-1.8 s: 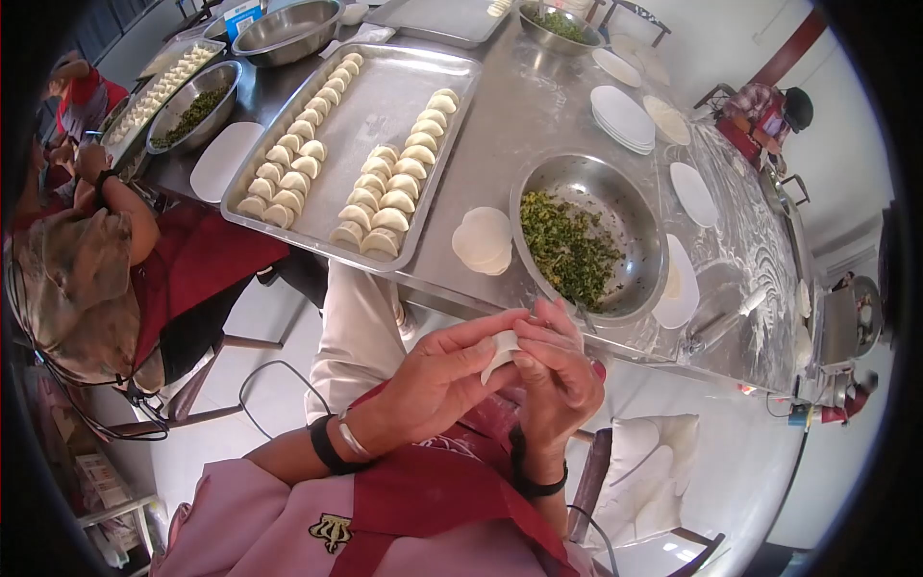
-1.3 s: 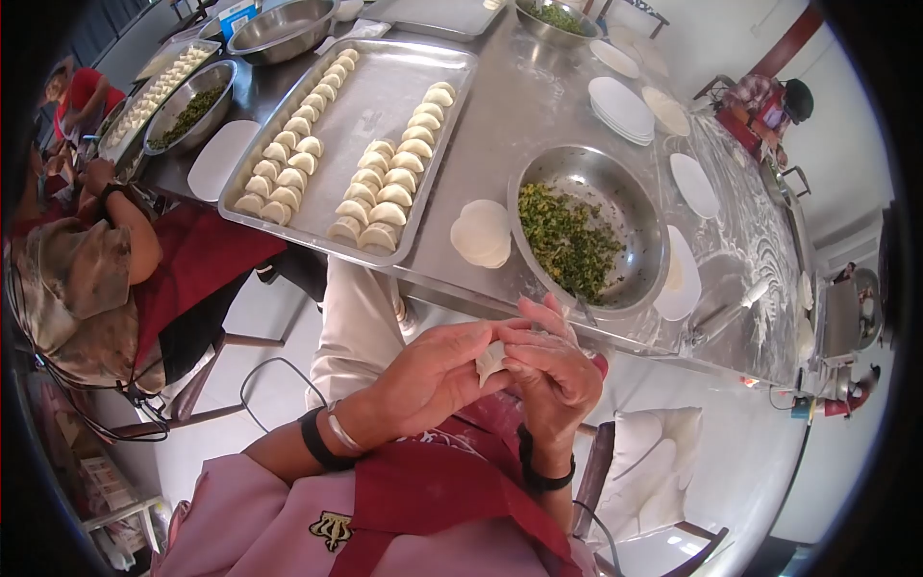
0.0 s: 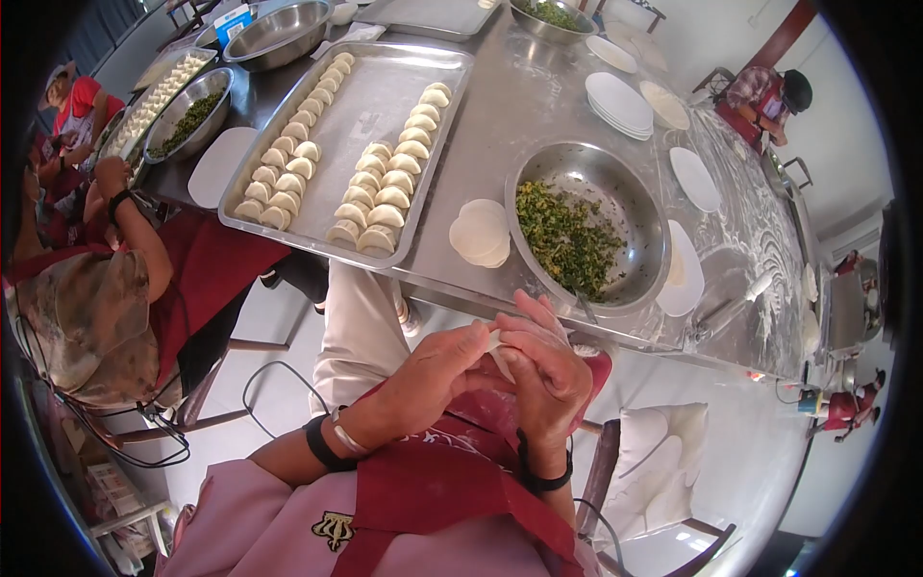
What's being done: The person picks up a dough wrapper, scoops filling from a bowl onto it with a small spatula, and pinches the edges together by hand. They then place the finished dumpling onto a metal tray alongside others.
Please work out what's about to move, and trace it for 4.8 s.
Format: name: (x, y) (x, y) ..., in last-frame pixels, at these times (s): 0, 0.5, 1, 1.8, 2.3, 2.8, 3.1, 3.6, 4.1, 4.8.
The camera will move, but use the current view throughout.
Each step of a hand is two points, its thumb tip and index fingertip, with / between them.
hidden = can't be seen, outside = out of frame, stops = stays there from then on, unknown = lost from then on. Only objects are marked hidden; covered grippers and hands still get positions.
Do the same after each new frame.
white crescent dumpling: (498, 349) (496, 346) (494, 343) (391, 200) (386, 124) (388, 135) stops
left hand: (479, 324)/(521, 332) (483, 328)/(521, 346) (470, 314)/(512, 321) (397, 209)/(410, 186) (381, 125)/(391, 118) (380, 135)/(390, 130) (396, 142)/(404, 134) (491, 363)/(485, 360) (474, 397)/(476, 393) (470, 343)/(460, 343)
right hand: (497, 349)/(504, 338) (487, 360)/(489, 346) (477, 357)/(500, 312) (478, 357)/(478, 338) (482, 356)/(480, 339) (504, 366)/(508, 348) (600, 404)/(606, 397) (590, 397)/(595, 400) (599, 419)/(598, 419) (622, 375)/(619, 374)

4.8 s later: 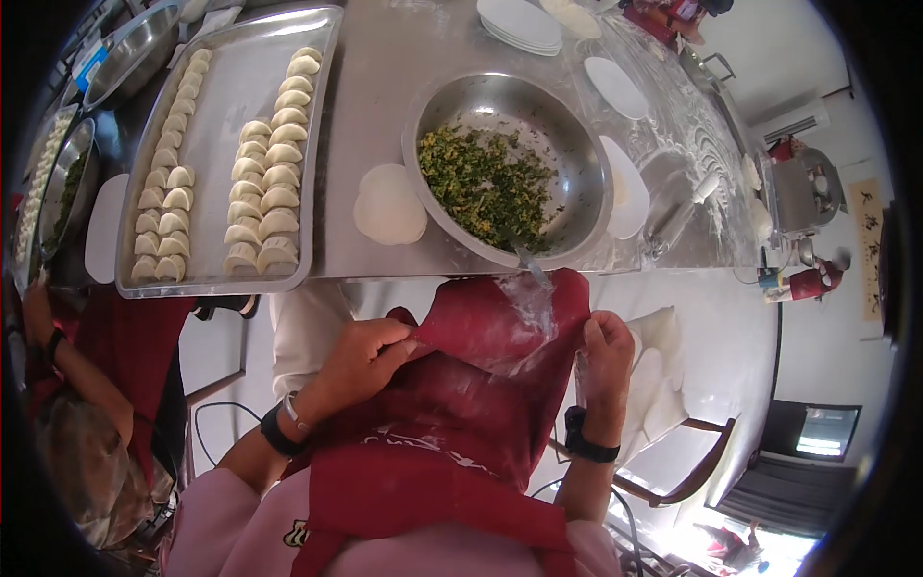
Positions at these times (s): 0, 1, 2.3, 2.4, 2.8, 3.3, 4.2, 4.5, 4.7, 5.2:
left hand: (411, 345)/(400, 347) (509, 343)/(503, 341) (390, 348)/(389, 342) (387, 346)/(379, 341) (382, 328)/(376, 324) (396, 358)/(387, 349) (391, 216)/(398, 195) (386, 207)/(393, 192) (387, 208)/(395, 196) (382, 201)/(382, 199)
right hand: (588, 323)/(584, 322) (626, 318)/(619, 319) (591, 240)/(612, 230) (597, 230)/(615, 224) (607, 235)/(619, 224) (592, 239)/(609, 225) (567, 286)/(570, 270) (557, 286)/(568, 260) (537, 285)/(538, 265) (562, 253)/(562, 240)

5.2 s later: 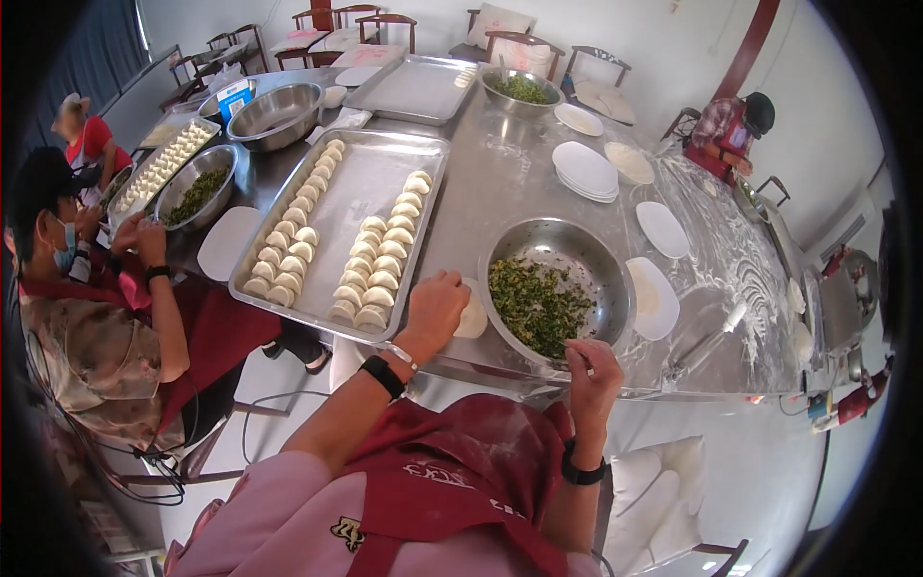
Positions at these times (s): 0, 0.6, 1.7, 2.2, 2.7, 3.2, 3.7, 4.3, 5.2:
round dough wrapper / dumpling: (467, 307) (457, 316) (465, 299) (507, 284) (505, 291) (506, 314) (506, 314) (515, 301) (522, 292)
small metal spatula: (564, 361) (604, 313) (552, 302) (568, 287) (541, 303) (555, 322) (557, 321) (551, 320) (537, 295)
left hand: (458, 300)/(458, 299) (448, 304)/(449, 311) (452, 287)/(465, 279) (500, 269)/(514, 263) (490, 260)/(514, 262) (486, 282)/(517, 291) (485, 281)/(519, 291) (475, 265)/(526, 273) (480, 248)/(534, 251)
right hand: (574, 352)/(575, 343) (627, 312)/(626, 312) (578, 302)/(573, 299) (596, 288)/(592, 287) (570, 323)/(570, 314) (593, 319)/(586, 314) (590, 316)/(583, 312) (581, 326)/(572, 319) (544, 361)/(543, 351)

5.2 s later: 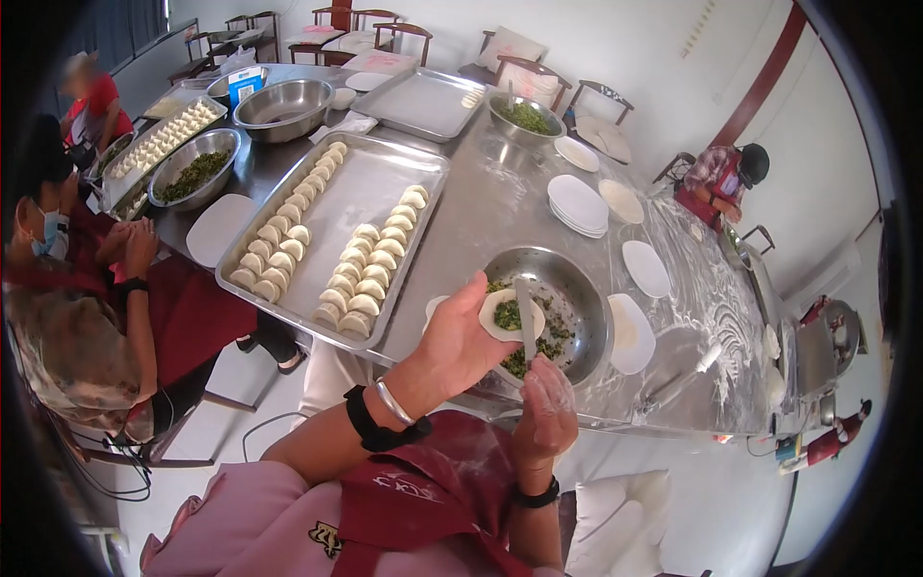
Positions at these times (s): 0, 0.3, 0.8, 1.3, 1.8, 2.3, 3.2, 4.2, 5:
round dough wrapper / dumpling: (511, 316) (498, 314) (474, 327) (466, 328) (484, 363) (477, 376) (468, 354) (456, 367) (454, 380)
small metal spatula: (526, 320) (511, 340) (534, 353) (555, 372) hidden hidden (543, 373) hidden hidden
left hand: (478, 270)/(528, 279) (474, 271)/(512, 277) (449, 289)/(487, 301) (442, 294)/(476, 303) (470, 327)/(495, 336) (490, 391)/(501, 365) (457, 358)/(468, 335) (454, 376)/(466, 350) (450, 382)/(466, 371)
right hand: (527, 384)/(528, 374) (513, 406)/(513, 396) (587, 376)/(583, 369) (566, 383)/(571, 375) (499, 390)/(505, 379) (498, 376)/(500, 367) (472, 367)/(487, 349) (459, 374)/(472, 363) (451, 383)/(461, 372)

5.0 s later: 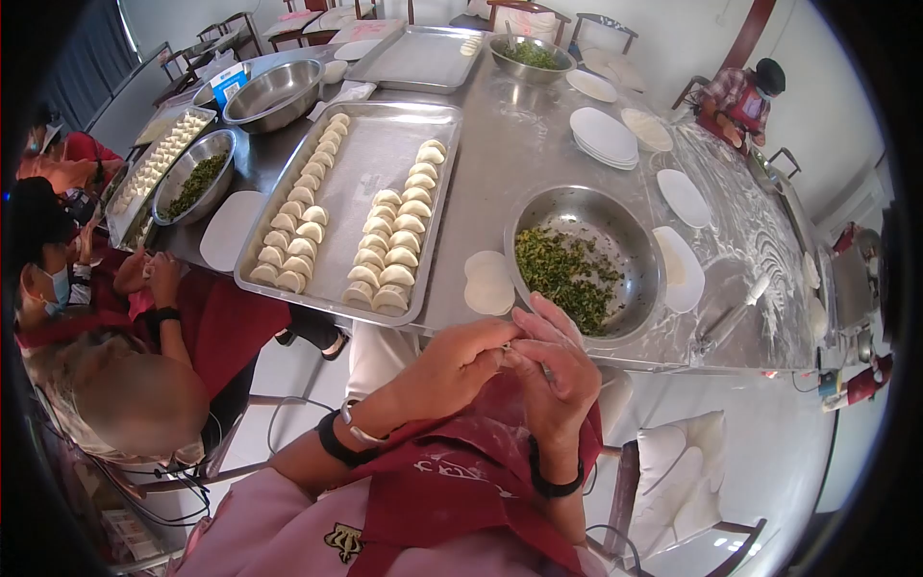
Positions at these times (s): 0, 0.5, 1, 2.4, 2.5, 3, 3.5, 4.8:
round dough wrapper / dumpling: (508, 349) (519, 345) (518, 349) (514, 363) (513, 364) (514, 377) (500, 373) (512, 357)
left hand: (504, 352)/(519, 336) (514, 360)/(523, 308) (507, 363)/(520, 323) (511, 367)/(517, 311) (508, 365)/(516, 315) (508, 377)/(526, 331) (513, 377)/(525, 335) (493, 350)/(523, 323)
right hand: (505, 354)/(515, 340) (527, 347)/(534, 330) (525, 350)/(534, 334) (511, 354)/(518, 339) (508, 353)/(517, 334) (501, 371)/(509, 344) (497, 372)/(506, 350) (504, 351)/(521, 306)

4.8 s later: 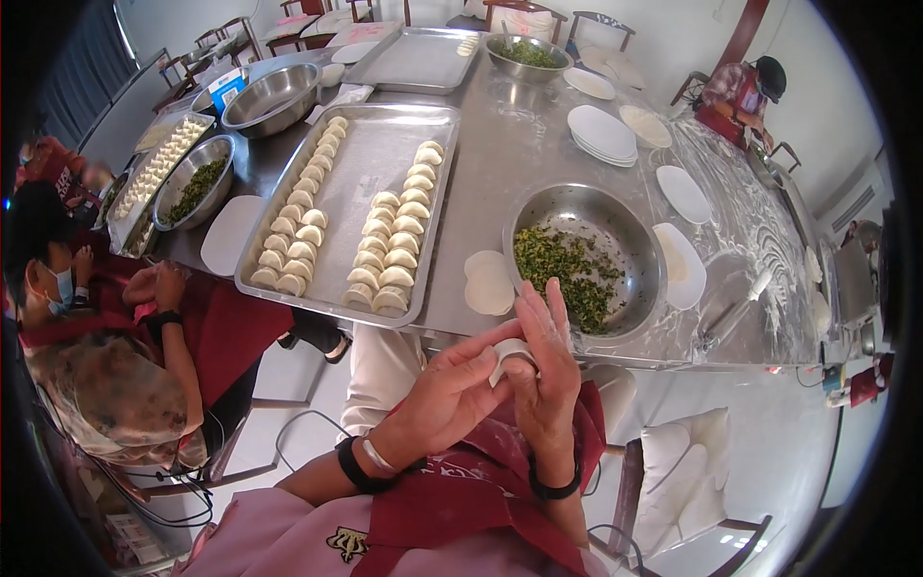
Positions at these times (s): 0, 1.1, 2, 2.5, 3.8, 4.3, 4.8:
round dough wrapper / dumpling: (511, 356) (501, 366) (510, 368) (508, 380) (504, 359) (462, 315) (376, 178)
left hand: (491, 350)/(521, 322) (478, 337)/(517, 333) (488, 351)/(520, 340) (486, 345)/(523, 351) (498, 328)/(531, 334) (462, 317)/(481, 295) (377, 181)/(383, 167)
right hand: (502, 350)/(519, 304) (504, 368)/(507, 349) (508, 359)/(512, 346) (502, 365)/(502, 350) (497, 356)/(511, 319) (538, 351)/(541, 321) (540, 351)/(538, 330)

